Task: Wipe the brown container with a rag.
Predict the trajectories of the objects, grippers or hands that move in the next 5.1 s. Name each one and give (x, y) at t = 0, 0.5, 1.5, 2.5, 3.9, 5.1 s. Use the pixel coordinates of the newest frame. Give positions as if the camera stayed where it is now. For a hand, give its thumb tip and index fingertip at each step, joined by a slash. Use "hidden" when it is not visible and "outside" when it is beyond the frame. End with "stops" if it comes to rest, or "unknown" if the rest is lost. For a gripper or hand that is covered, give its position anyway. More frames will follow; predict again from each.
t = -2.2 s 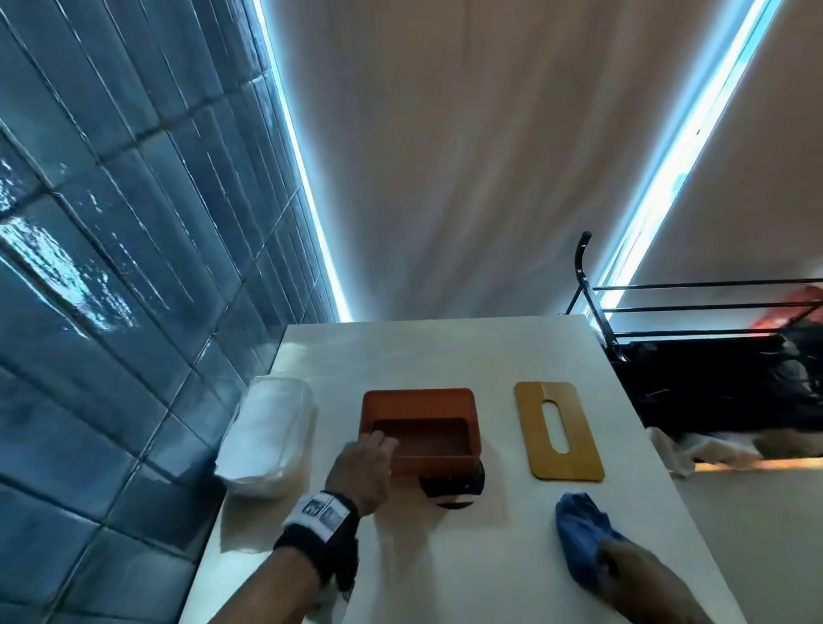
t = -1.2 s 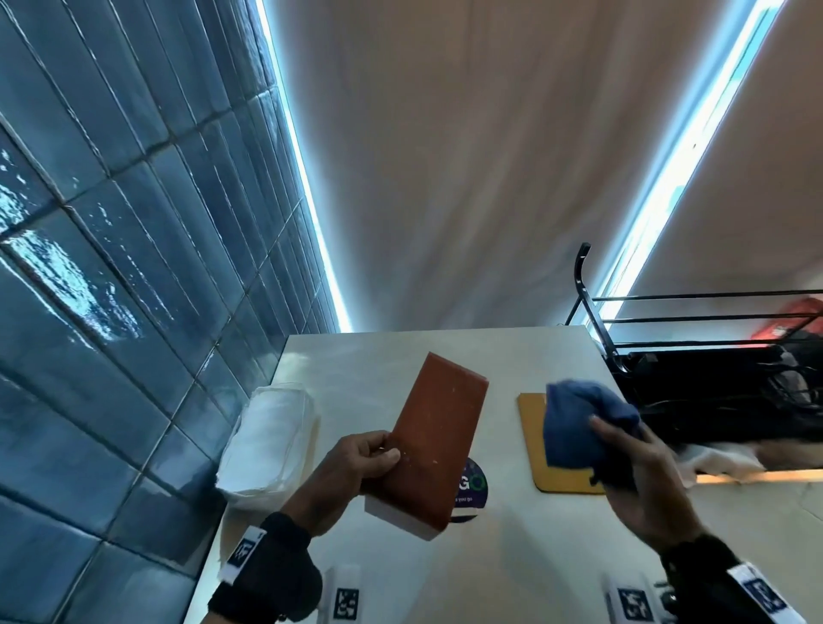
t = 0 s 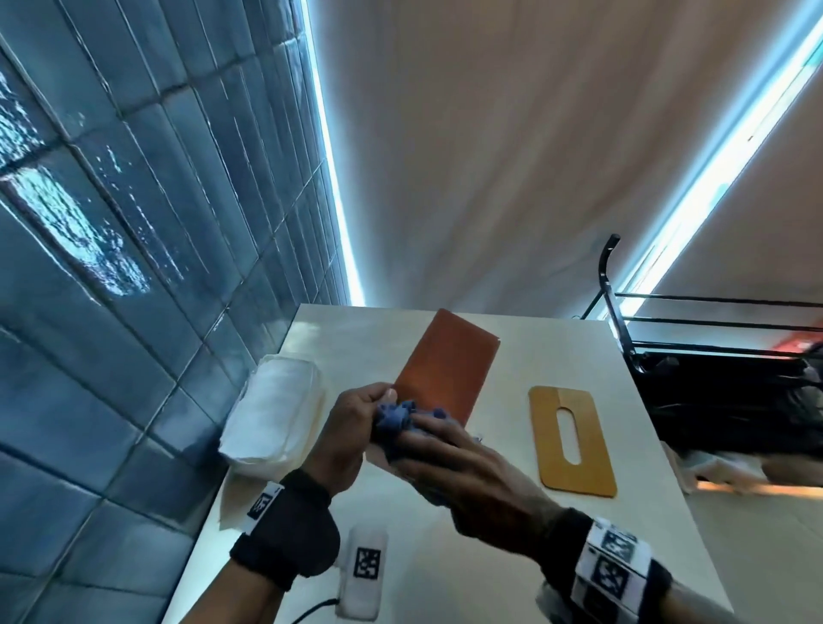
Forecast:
brown rectangular container: (435, 386) (426, 439) (415, 426) (421, 433) (417, 483) (394, 455)
blue rag: (405, 422) (460, 359) (430, 387) (463, 349) (425, 393) (429, 391)
left hand: (394, 393)/(411, 410) (397, 413)/(419, 415) (384, 417)/(404, 417) (389, 431)/(402, 423) (431, 462)/(438, 445) (414, 436)/(420, 419)
right hand: (429, 477)/(390, 460) (472, 385)/(455, 358) (459, 412)/(428, 392) (474, 373)/(458, 346) (439, 426)/(422, 395) (459, 433)/(423, 407)

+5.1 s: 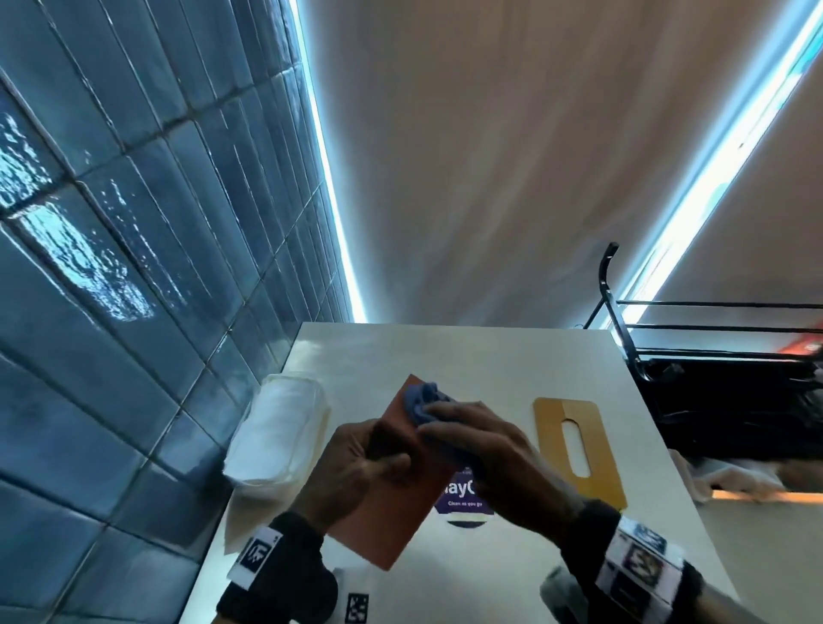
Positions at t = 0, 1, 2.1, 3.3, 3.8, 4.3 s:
brown rectangular container: (396, 476) (404, 462) (407, 431) (436, 428) (426, 432) (423, 429)
blue rag: (430, 409) (442, 375) (509, 383) (401, 442) (395, 434) (400, 428)
left hand: (415, 456)/(421, 439) (415, 454)/(423, 442) (416, 514)/(430, 457) (448, 496)/(449, 432) (408, 480)/(441, 458) (415, 469)/(439, 445)
right hand: (460, 451)/(424, 426) (455, 399)/(429, 369) (517, 384)/(496, 349) (421, 485)/(395, 454) (420, 467)/(393, 444) (411, 437)/(388, 413)

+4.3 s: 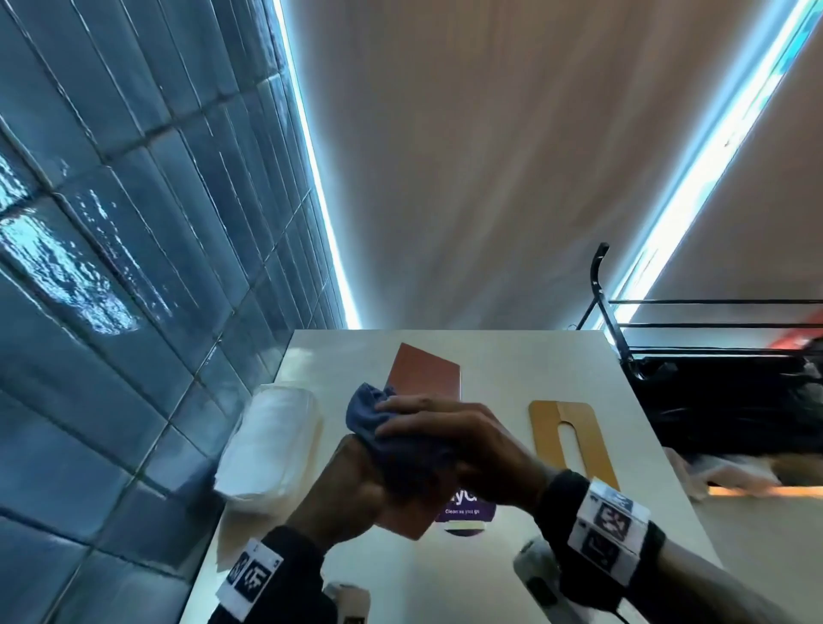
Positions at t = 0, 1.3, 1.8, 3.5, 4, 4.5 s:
brown rectangular container: (417, 437) (429, 458) (423, 439) hidden hidden (407, 429)
blue rag: (392, 437) (459, 369) (420, 461) hidden hidden (434, 350)
left hand: (409, 479)/(433, 454) (414, 523)/(435, 508) (407, 499)/(425, 457) unknown
right hand: (404, 447)/(381, 423) (476, 379)/(453, 355) (452, 483)/(417, 466) unknown

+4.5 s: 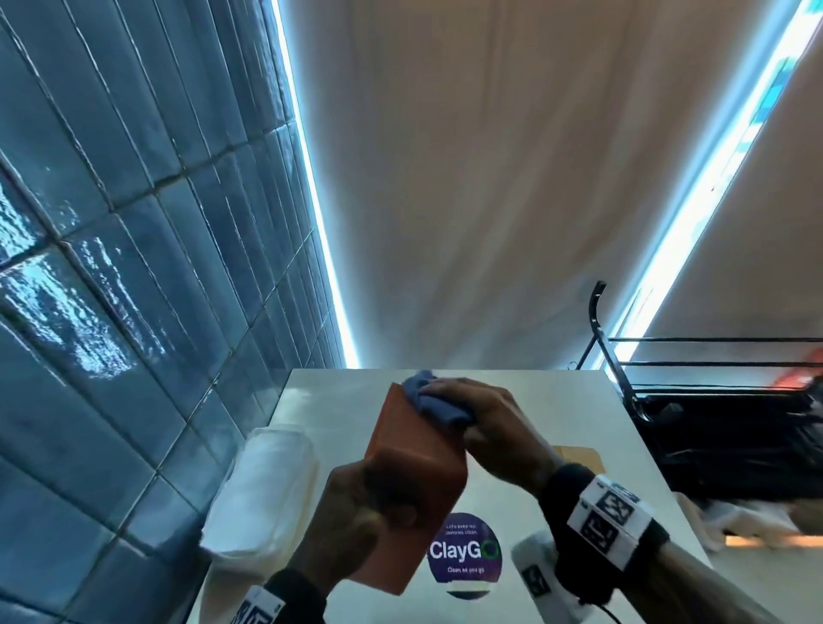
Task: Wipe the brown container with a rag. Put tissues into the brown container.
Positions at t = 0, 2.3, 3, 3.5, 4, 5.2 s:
brown rectangular container: (406, 486) hidden (432, 476) stops

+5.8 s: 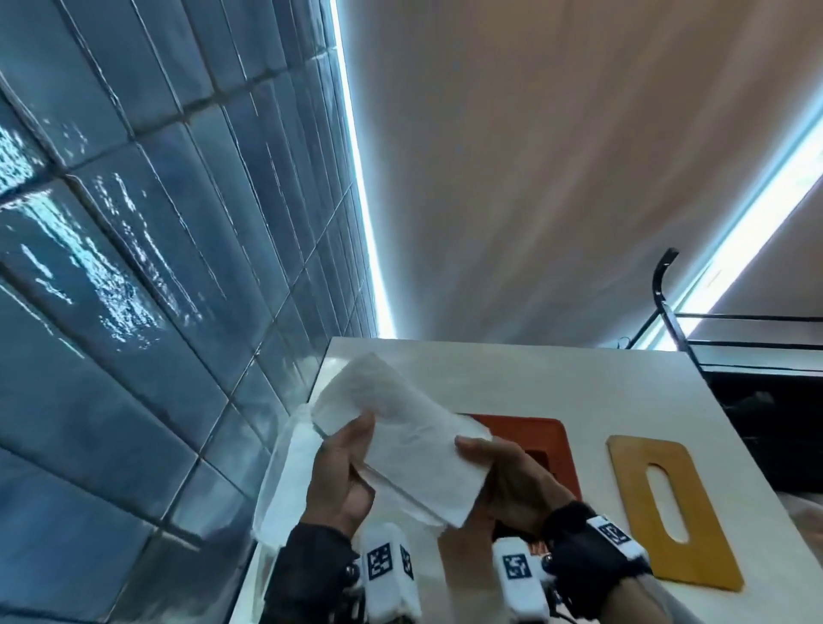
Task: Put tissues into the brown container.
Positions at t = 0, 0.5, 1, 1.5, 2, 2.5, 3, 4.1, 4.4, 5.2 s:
stack of white tissues: (400, 440) (465, 446) (497, 445) (502, 455) (503, 468) (500, 472) (492, 480) stops
stack of white tissues: (291, 486) (291, 486) (291, 486) (291, 486) (291, 486) (291, 486) (291, 486) (309, 461) (310, 472) (469, 435)
left hand: (380, 418)/(383, 410) (428, 426)/(434, 425) (455, 437)/(445, 427) (454, 447)/(440, 423) (464, 448)/(457, 423) (466, 466)/(462, 467) (310, 487)/(292, 468) (325, 457)/(315, 480) (328, 457)/(328, 475) (425, 422)/(431, 424)
right hand: (452, 449)/(430, 439) (507, 414)/(498, 415) (539, 440)/(540, 430) (538, 465)/(549, 430) (528, 446)/(533, 431) (527, 482)/(526, 467) (341, 494)/(332, 487) (338, 435)/(323, 488) (314, 498)/(314, 489) (508, 424)/(497, 416)

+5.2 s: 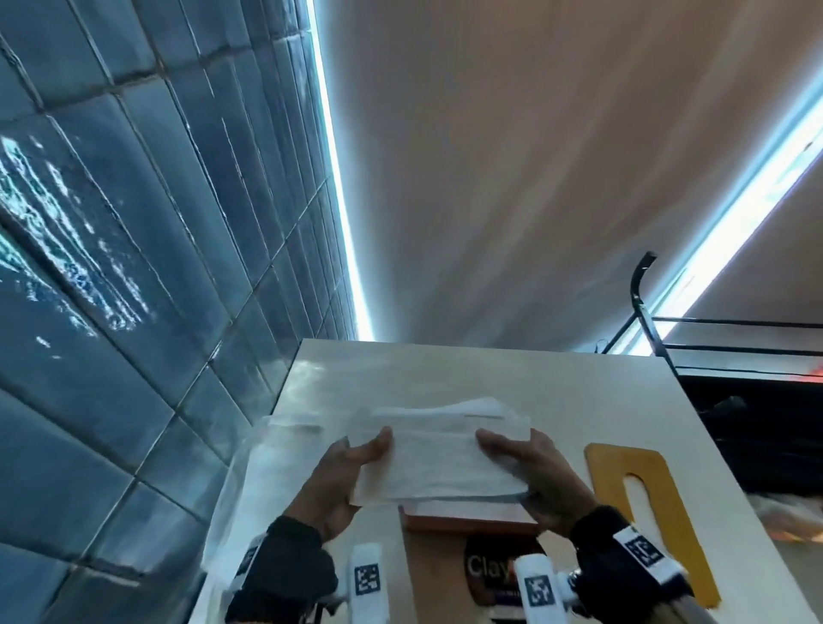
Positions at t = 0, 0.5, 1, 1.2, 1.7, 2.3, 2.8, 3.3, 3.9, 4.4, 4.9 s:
stack of white tissues: (440, 454) (474, 463) (478, 477) (477, 477) (471, 482) (460, 485) (460, 485) (460, 485) (460, 485) hidden hidden
stack of white tissues: (266, 495) (266, 495) (266, 495) (266, 495) (266, 495) (266, 495) (273, 494) (264, 498) (364, 465) (469, 464) (478, 458)
left hand: (395, 435)/(402, 436) (430, 448)/(426, 439) (428, 469)/(427, 448) (434, 468)/(423, 412) (434, 485)/(436, 482) (271, 527)/(245, 505) (274, 501)/(263, 505) (291, 501)/(292, 512) (317, 485)/(327, 451) (428, 456)/(430, 443) (442, 452)/(418, 428)
right hand: (483, 437)/(472, 428) (499, 446)/(504, 430) (497, 477)/(518, 446) (495, 465)/(505, 427) (500, 500)/(494, 474) (308, 536)/(295, 530) (317, 531)/(311, 535) (266, 520)/(269, 510) (417, 459)/(407, 455) (510, 430)/(500, 426) (513, 439)/(520, 440)

